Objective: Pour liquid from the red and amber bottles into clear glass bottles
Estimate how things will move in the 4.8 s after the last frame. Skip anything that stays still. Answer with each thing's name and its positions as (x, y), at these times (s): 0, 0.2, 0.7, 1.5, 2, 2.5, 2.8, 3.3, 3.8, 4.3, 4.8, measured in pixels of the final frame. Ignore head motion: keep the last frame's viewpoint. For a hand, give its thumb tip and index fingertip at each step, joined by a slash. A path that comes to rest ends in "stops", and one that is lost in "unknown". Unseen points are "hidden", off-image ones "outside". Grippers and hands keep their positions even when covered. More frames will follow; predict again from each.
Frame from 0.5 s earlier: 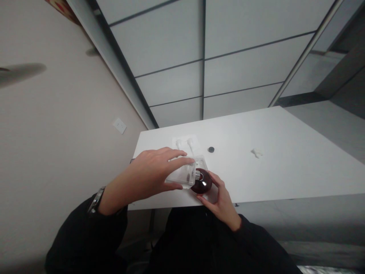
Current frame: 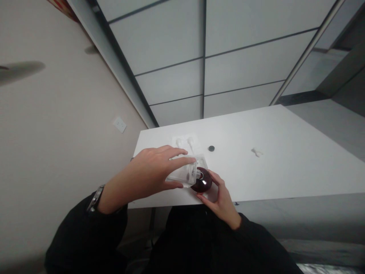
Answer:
clear square glass bottle: (182, 172) (183, 172) (184, 172) (187, 172) (189, 171) (193, 170) (196, 170) (201, 171) (204, 169) (206, 169) (207, 168)
left hand: (179, 182)/(194, 161) (179, 181)/(195, 161) (180, 182)/(193, 165) (181, 182)/(195, 166) (182, 181)/(199, 168) (191, 184)/(203, 172) (198, 185)/(209, 173) (204, 184)/(209, 171) (205, 188)/(218, 166) (207, 183)/(220, 165) (208, 181)/(222, 166)

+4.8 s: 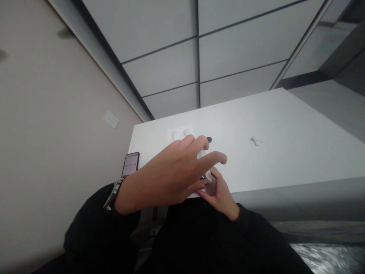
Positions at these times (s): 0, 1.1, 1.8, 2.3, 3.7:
clear square glass bottle: (202, 165) (204, 165) (205, 164) (205, 165) (183, 170)
left hand: (204, 179)/(219, 162) (201, 179)/(220, 162) (198, 176)/(222, 162) (197, 176)/(221, 162) (188, 184)/(193, 159)

